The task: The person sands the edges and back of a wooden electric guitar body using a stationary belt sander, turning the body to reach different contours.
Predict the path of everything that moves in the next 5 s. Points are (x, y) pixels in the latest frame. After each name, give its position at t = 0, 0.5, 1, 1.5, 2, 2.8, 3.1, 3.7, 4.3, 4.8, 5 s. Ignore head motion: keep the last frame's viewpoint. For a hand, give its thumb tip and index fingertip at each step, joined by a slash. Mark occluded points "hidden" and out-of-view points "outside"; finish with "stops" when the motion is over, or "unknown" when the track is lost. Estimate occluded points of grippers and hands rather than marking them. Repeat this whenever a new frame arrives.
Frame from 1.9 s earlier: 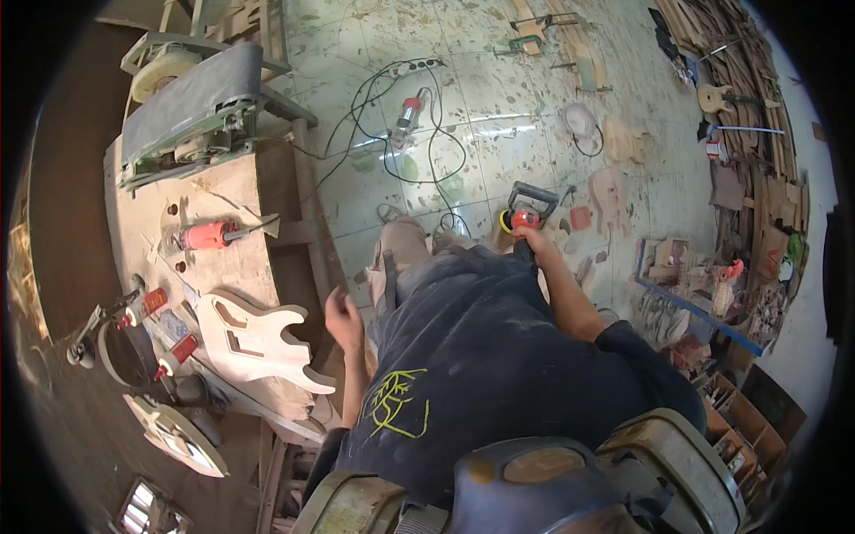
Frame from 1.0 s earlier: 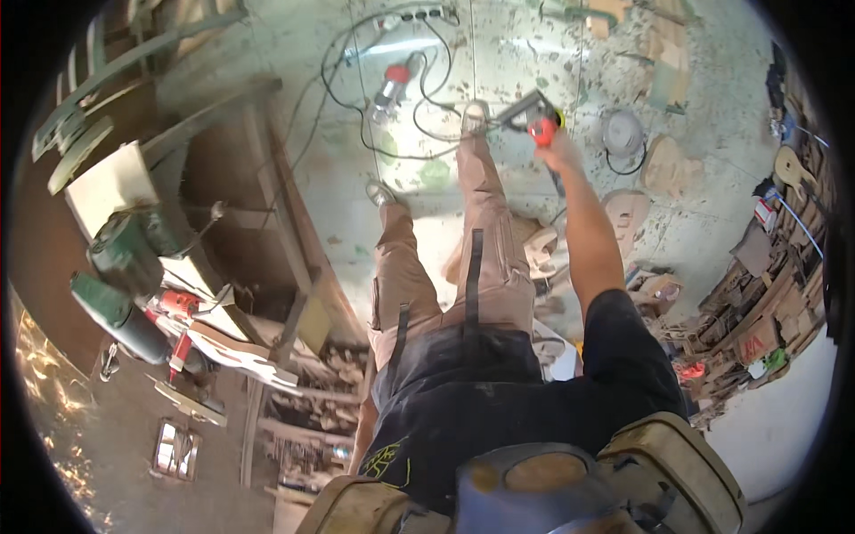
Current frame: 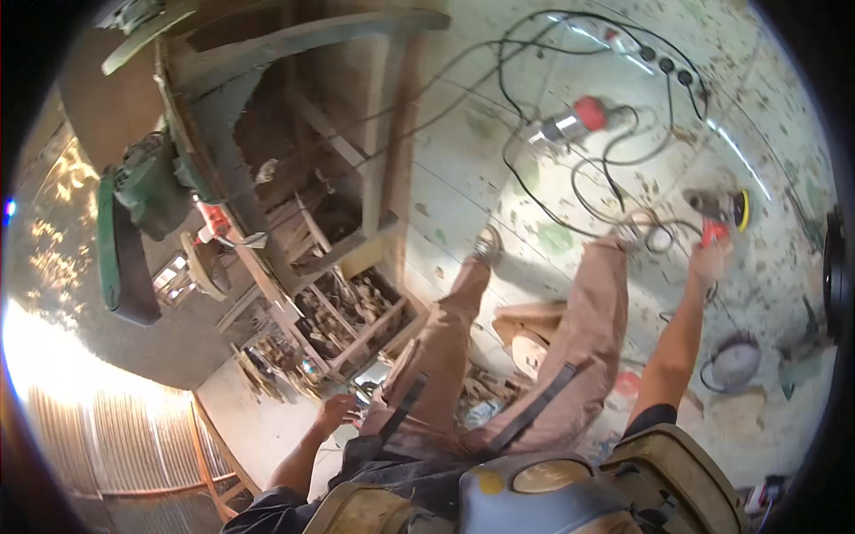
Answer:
red and black handheld sander with yellow pad: (716, 227) (703, 240) stops
unfinished wooden electric guitar body with routed cavities: (261, 278) (261, 278) (261, 278) (261, 278) (254, 266) (238, 296) (194, 322) (118, 449) (95, 476) (105, 460) (105, 461)
left hand: (351, 400)/(353, 397) (364, 378)/(369, 370) (373, 335)/(377, 322) (319, 303)/(338, 290) (288, 258)/(306, 248) (279, 288)/(294, 280) (251, 320)/(256, 316) (159, 394)/(143, 378) (87, 417)/(73, 403) (97, 403)/(85, 391) (88, 425)/(72, 407)
right hand: (703, 240)/(724, 228) (695, 249)/(704, 251) (650, 334)/(654, 334) (308, 285)/(319, 277) (470, 340)/(483, 344) (451, 413)/(466, 411) (190, 453)/(194, 433) unknown

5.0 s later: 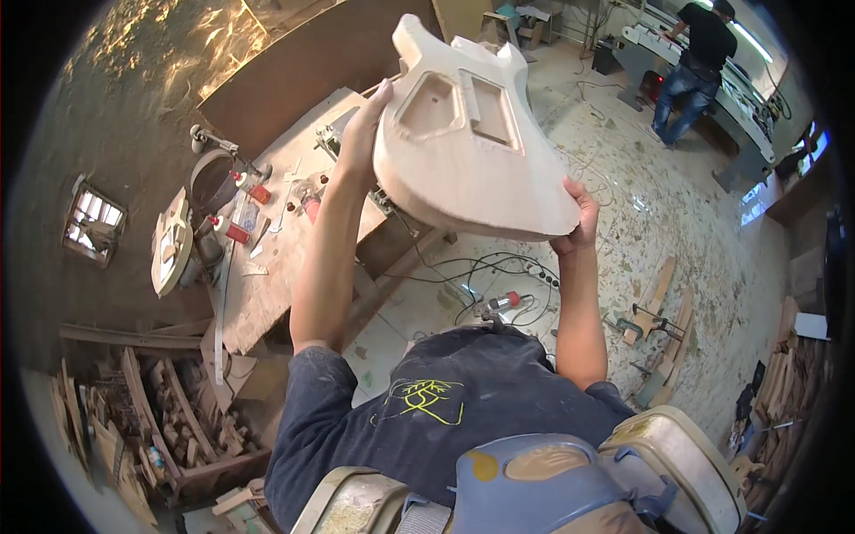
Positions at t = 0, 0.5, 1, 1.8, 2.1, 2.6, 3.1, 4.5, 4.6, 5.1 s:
unfinished wooden electric guitar body with routed cavities: (474, 136) (514, 141) (499, 125) (426, 110) (415, 102) (408, 86) (395, 63) (400, 84) (400, 84) (384, 94)
left hand: (386, 84)/(418, 82) (460, 87)/(454, 60) (475, 124)/(412, 50) (288, 44)/(310, 39) (296, 40)/(313, 33) (301, 33)/(318, 22) (311, 44)/(321, 46) (356, 104)/(358, 88) (356, 104)/(359, 88) (363, 113)/(365, 103)
right hand: (570, 179)/(545, 169) (587, 202)/(567, 189) (589, 180)/(567, 166) (447, 71)/(490, 3) (396, 63)/outside (368, 48)/outside (408, 74)/(434, 37) (392, 147)/(417, 122) (393, 148)/(417, 123) (385, 140)/(405, 117)

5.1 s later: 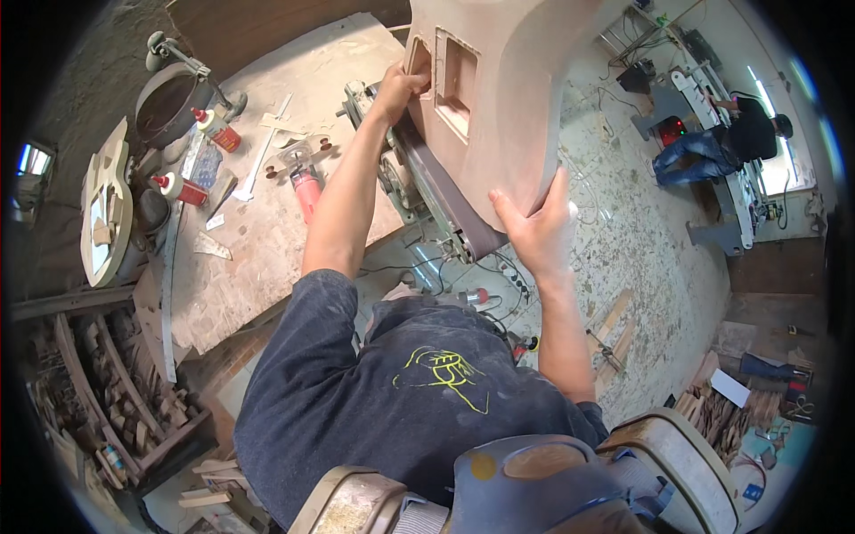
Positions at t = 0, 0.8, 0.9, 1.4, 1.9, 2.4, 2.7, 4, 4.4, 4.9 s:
unfinished wooden electric guitar body with routed cavities: (492, 91) (506, 91) (512, 89) (518, 86) (514, 86) (511, 91) (490, 90) (457, 61) (484, 75) (497, 86)
left hand: (428, 83)/(436, 70) (423, 73)/(429, 63) (422, 70)/(431, 56) (422, 51)/(433, 32) (421, 60)/(432, 40) (431, 75)/(441, 57) (429, 83)/(436, 72) (415, 55)/(425, 51) (412, 40)/(424, 32) (431, 35)/(441, 24)
right hand: (498, 193)/(537, 174) (493, 194)/(531, 171) (489, 195)/(527, 172) (478, 189)/(519, 170) (481, 192)/(522, 171) (497, 198)/(535, 181) (511, 182)/(549, 166) (500, 78)/(530, 54) (492, 175)/(532, 157) (483, 191)/(529, 173)

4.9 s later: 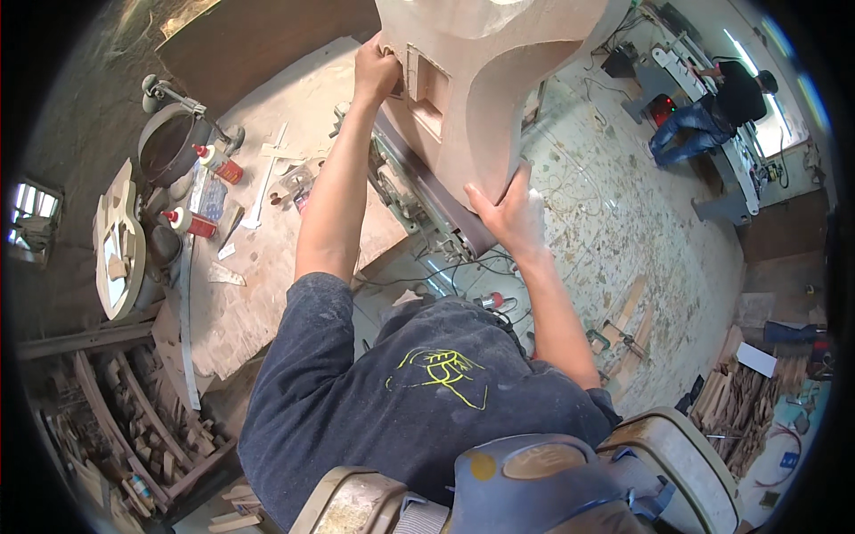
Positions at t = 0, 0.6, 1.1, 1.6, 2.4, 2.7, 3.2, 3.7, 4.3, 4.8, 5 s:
unfinished wooden electric guitar body with routed cavities: (468, 87) (472, 90) (449, 86) (439, 75) (486, 94) (483, 93) (481, 93) (479, 95) (472, 91) (476, 86) (480, 91)
left hand: (398, 49)/(406, 38) (402, 56)/(411, 43) (395, 65)/(407, 61) (394, 70)/(408, 69) (403, 41)/(409, 34) (404, 40)/(408, 31) (400, 47)/(409, 40) (408, 48)/(412, 40) (389, 52)/(398, 53) (391, 54)/(402, 53) (395, 59)/(408, 60)
right hand: (471, 189)/(513, 165) (484, 189)/(522, 165) (495, 140)/(522, 114) (465, 78)/(492, 53) (470, 195)/(508, 172) (472, 195)/(509, 171) (477, 195)/(513, 173) (480, 198)/(519, 180) (472, 195)/(508, 175) (473, 198)/(510, 179) (478, 202)/(516, 180)

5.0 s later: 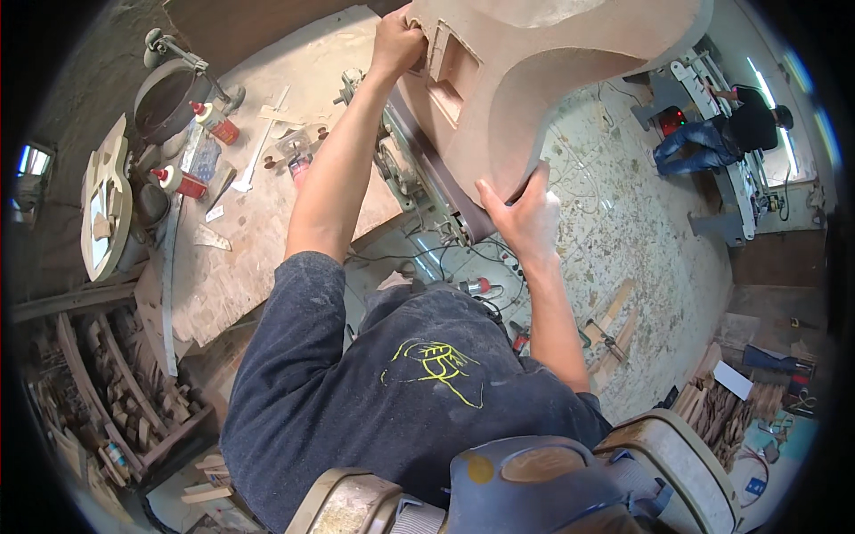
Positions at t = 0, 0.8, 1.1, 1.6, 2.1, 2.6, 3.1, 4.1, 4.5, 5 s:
unfinished wooden electric guitar body with routed cavities: (498, 73) (523, 85) (531, 88) (568, 136) (566, 187) (542, 205) (536, 211) (581, 201) (582, 178) (549, 137)
left hand: (413, 31)/(427, 33) (436, 16)/(440, 11) (438, 14)/(441, 10) (491, 10)/(489, 1) (542, 84)/(571, 66) (576, 188)/(621, 192) (577, 198)/(628, 203) (536, 88)/(547, 54) (499, 50)/(504, 33) (442, 49)/(472, 28)
right hand: (482, 186)/(524, 169) (539, 129)/(572, 100) (556, 136)/(573, 117) (616, 260)/(629, 210) (614, 347)/(593, 279) (501, 303)/(509, 295) (501, 307)/(512, 291) (617, 381)/(635, 334) (674, 370)/(698, 312) (719, 266)/(723, 223)

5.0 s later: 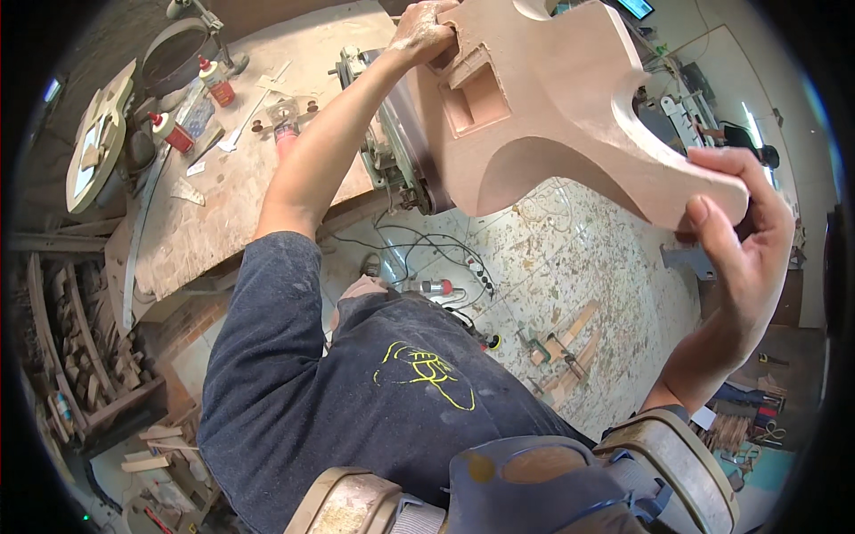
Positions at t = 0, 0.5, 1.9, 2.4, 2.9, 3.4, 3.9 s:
unfinished wooden electric guitar body with routed cavities: (528, 100) (511, 87) (479, 66) (478, 54) (480, 40) (482, 59) (480, 47)
left hand: (441, 28)/(472, 15) (440, 48)/(442, 41) (434, 65)/(446, 73) (415, 38)/(423, 37) (416, 14)/(421, 7) (422, 44)/(430, 43) (418, 28)/(422, 24)
right hand: (696, 197)/(696, 163) (682, 42)/(676, 23) outside unknown

